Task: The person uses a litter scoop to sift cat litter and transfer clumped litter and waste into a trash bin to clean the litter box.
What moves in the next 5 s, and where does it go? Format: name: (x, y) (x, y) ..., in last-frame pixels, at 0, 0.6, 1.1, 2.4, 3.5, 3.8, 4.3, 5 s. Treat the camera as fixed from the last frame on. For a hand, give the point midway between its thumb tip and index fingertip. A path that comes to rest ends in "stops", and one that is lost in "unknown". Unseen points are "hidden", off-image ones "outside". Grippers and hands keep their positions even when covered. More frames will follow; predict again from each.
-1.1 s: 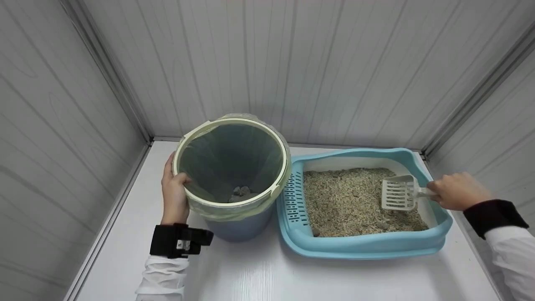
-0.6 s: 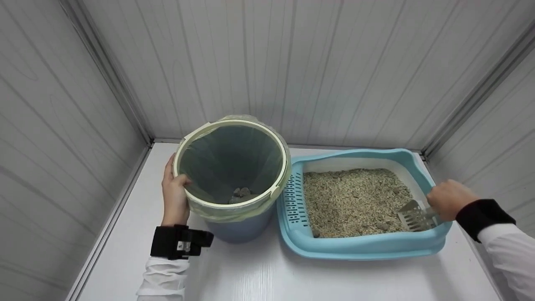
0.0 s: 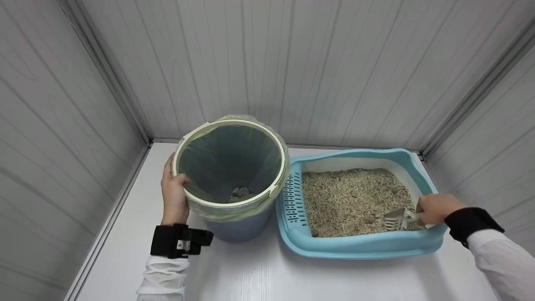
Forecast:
white slotted litter scoop: (392, 216) (371, 217) (366, 212) (360, 179) (357, 176) (357, 176) (360, 178) (362, 177)

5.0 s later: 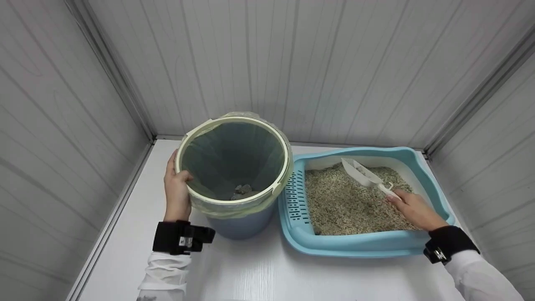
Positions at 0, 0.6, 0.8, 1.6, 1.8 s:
white slotted litter scoop: (365, 176) (370, 172) (368, 173) (351, 150) (331, 140)
right hand: (385, 198) (390, 193) (389, 193) (377, 166) (365, 159)

